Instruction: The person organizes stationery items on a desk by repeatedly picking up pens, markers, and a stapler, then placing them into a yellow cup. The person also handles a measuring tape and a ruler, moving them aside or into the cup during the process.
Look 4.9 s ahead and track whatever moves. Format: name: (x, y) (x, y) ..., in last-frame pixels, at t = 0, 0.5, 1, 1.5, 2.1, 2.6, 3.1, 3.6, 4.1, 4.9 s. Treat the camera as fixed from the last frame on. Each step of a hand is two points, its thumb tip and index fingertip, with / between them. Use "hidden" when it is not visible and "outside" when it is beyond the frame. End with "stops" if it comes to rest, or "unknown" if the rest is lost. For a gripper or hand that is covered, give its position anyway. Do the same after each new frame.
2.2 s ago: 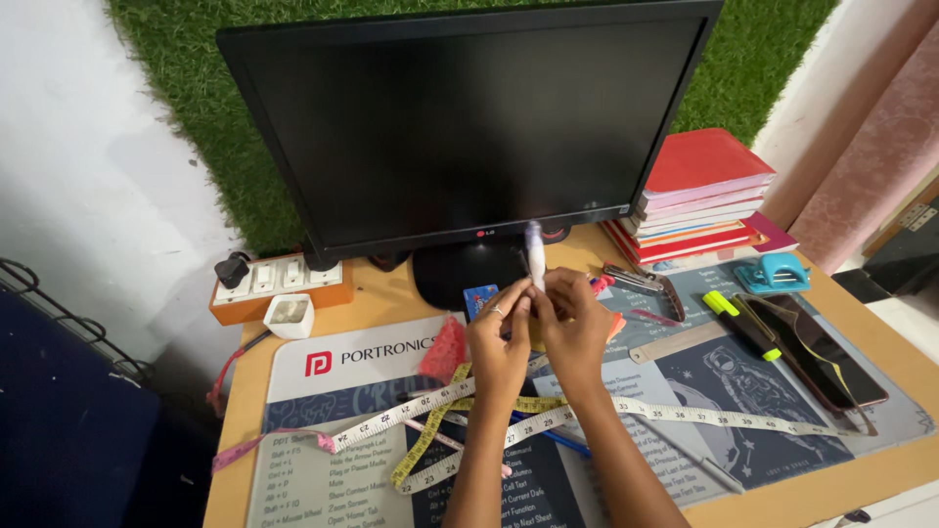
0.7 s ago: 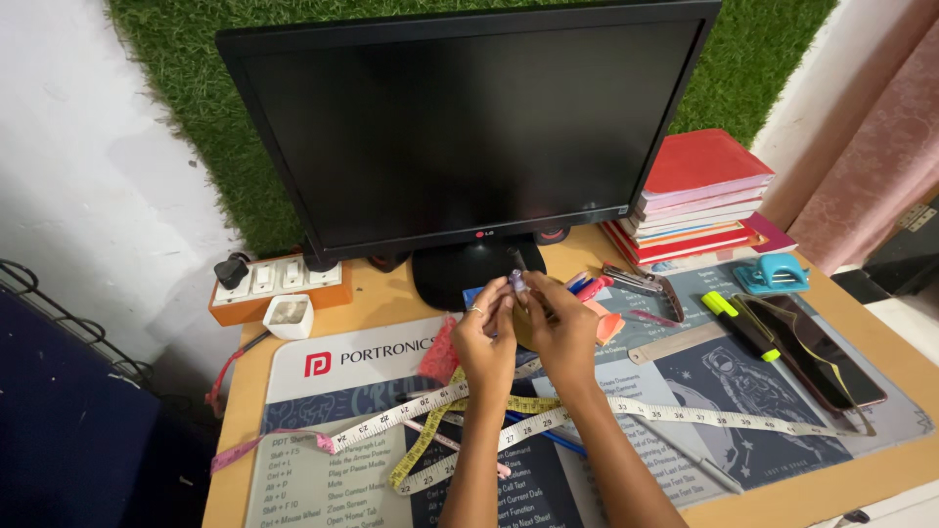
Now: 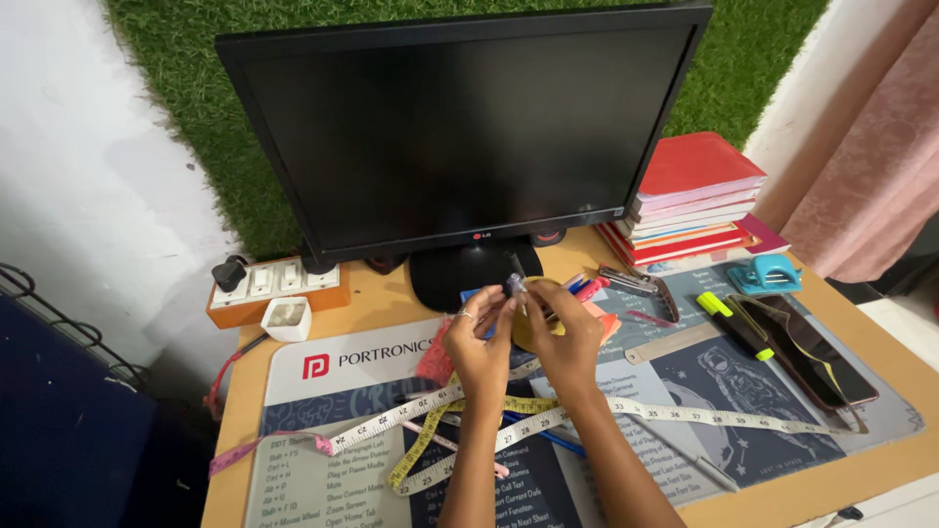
white pen with purple cap: (518, 290) (535, 301) stops
left hand: (510, 304)/(500, 287) (506, 306)/(502, 290) (521, 311)/(518, 303) (497, 366)/(498, 354) (470, 372)/(471, 363) (480, 376)/(477, 361) (496, 385)/(493, 374) (501, 392)/(495, 374) (499, 383)/(492, 368) (496, 386)/(494, 371)
right hand: (528, 300)/(532, 283) (518, 306)/(517, 289) (525, 313)/(527, 297) (513, 375)/(507, 358) (519, 397)/(508, 386) (517, 396)/(508, 387) (516, 394)/(504, 375) (516, 393)/(508, 384) (516, 394)/(502, 383) (517, 396)/(501, 379)

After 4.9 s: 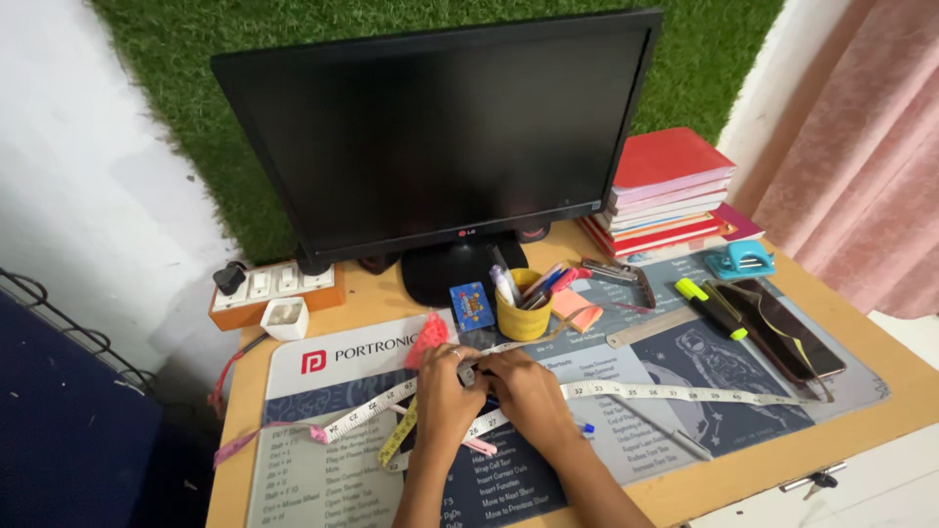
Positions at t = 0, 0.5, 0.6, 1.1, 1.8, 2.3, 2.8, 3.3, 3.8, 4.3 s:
black pen: hidden hidden hidden hidden (519, 329) (526, 332) (531, 331) (535, 331) (539, 321) (546, 287)
left hand: (478, 372)/(476, 357) (482, 375)/(481, 358) (482, 377)/(481, 358) (481, 376)/(481, 357) (500, 343)/(492, 332) (494, 353)/(494, 340) (518, 360)/(519, 343) (528, 359)/(527, 341) (524, 362)/(524, 340) (528, 340)/(529, 318)
right hand: (498, 380)/(482, 364) (501, 383)/(485, 369) (499, 383)/(485, 366) (500, 388)/(491, 368) (550, 320)/(548, 308) (553, 326)/(566, 298) (534, 331)/(555, 296) (538, 331)/(556, 300) (538, 328)/(552, 299) (541, 303)/(556, 274)

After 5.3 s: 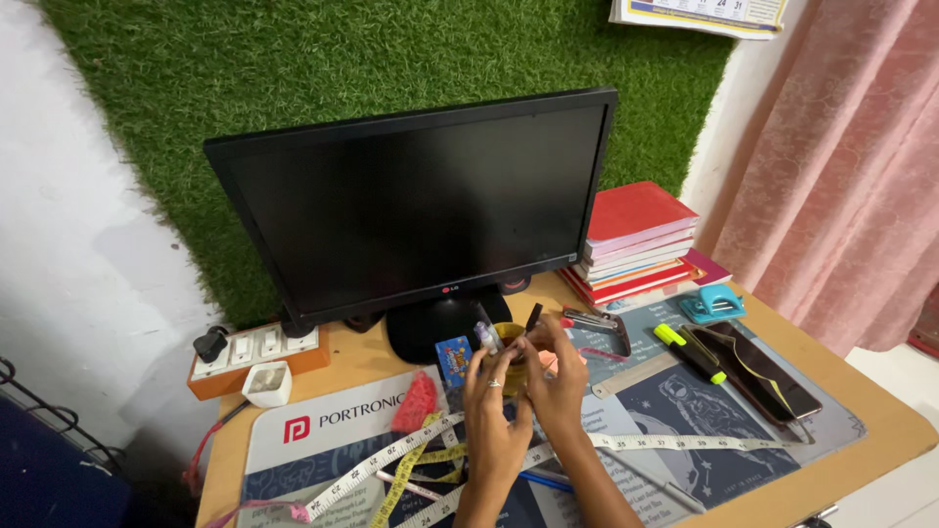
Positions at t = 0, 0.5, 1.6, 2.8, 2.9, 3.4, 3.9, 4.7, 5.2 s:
left hand: (523, 393)/(511, 349) (522, 393)/(510, 352) (524, 392)/(514, 350) (522, 395)/(517, 353) (522, 395)/(517, 354) (518, 402)/(509, 367) (537, 427)/(530, 420) (544, 483)/(543, 454) (548, 473)/(537, 452)
right hand: (525, 344)/(540, 314) (522, 352)/(545, 303) (530, 349)/(542, 320) (535, 352)/(537, 336) (533, 355)/(534, 338) (522, 364)/(519, 350) (528, 387)/(520, 377) (552, 463)/(552, 447) (560, 462)/(549, 446)

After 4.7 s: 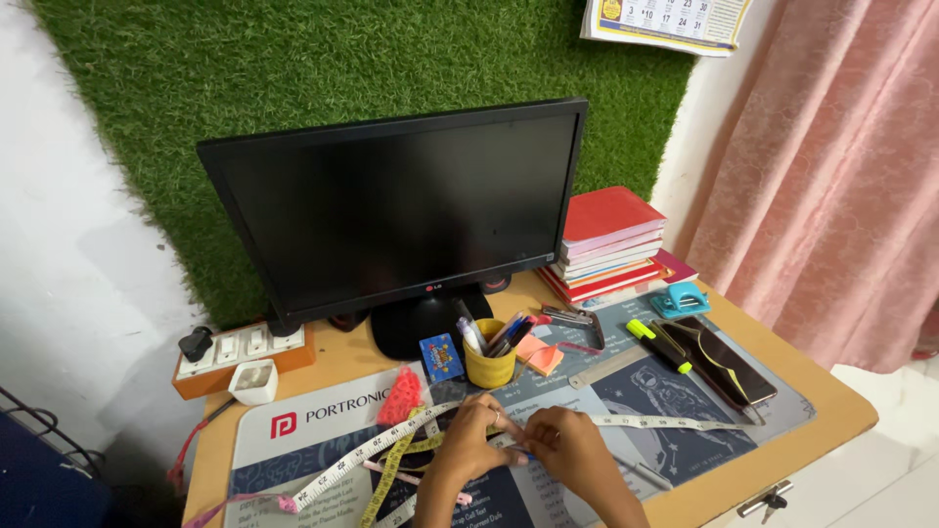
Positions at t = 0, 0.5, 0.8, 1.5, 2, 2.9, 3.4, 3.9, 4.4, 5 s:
clear pen with blue cap: (516, 440) (519, 441) (522, 439) (523, 394) (513, 366) (479, 358) (506, 338) stops
white and yellow measuring tape: (502, 440) (502, 440) (502, 440) (517, 403) (501, 415) stops
left hand: (522, 468)/(521, 441) (526, 458)/(516, 439) (524, 451)/(515, 438) (517, 404)/(515, 392) (504, 393)/(503, 379) (461, 361)/(448, 353) (495, 368)/(491, 349) (500, 390)/(495, 340) (500, 393)/(490, 337) (498, 389)/(482, 333)
right hand: (529, 448)/(529, 433) (537, 447)/(527, 433) (533, 451)/(531, 434) (533, 385)/(535, 374) (523, 347)/(527, 328) (495, 374)/(504, 370) (513, 363)/(513, 348) (518, 361)/(510, 334) (504, 360)/(502, 333) (496, 366)/(497, 339)

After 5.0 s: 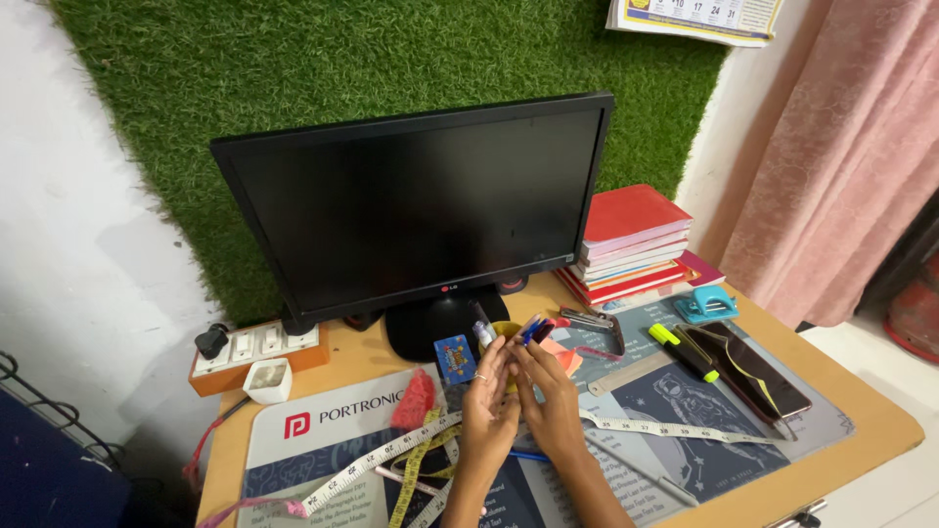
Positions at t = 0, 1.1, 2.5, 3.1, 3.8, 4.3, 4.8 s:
solid blue pen: (524, 455) (524, 455) (524, 455) (524, 455) (520, 434) (517, 419) (508, 391)
left hand: (516, 396)/(501, 337) (510, 398)/(506, 344) (517, 395)/(519, 386) (537, 443)/(527, 440) (532, 458)/(514, 430) (521, 426)/(526, 414) (508, 385)/(511, 376)
right hand: (515, 372)/(516, 344) (522, 379)/(517, 352) (529, 386)/(528, 380) (535, 399)/(533, 395) (527, 408)/(523, 402) (535, 400)/(529, 396) (524, 380)/(521, 375)

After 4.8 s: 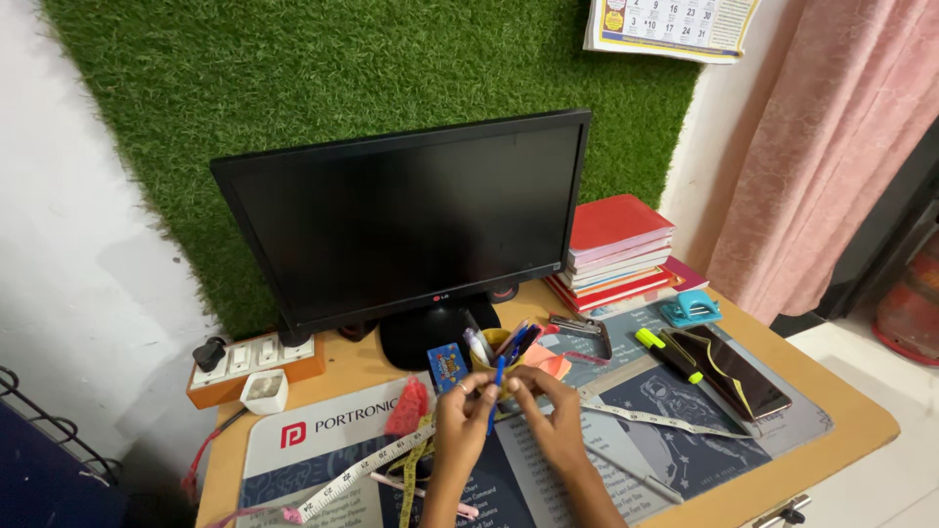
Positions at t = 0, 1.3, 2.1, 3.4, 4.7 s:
solid blue pen: (496, 393) (486, 381) (502, 376) (504, 344) (500, 344)
left hand: (497, 389)/(500, 380) (470, 373)/(466, 349) (479, 383)/(483, 365) (490, 391)/(477, 347) (495, 390)/(483, 349)
right hand: (512, 383)/(510, 379) (498, 394)/(503, 384) (509, 383)/(512, 368) (499, 359)/(505, 346) (497, 353)/(505, 337)

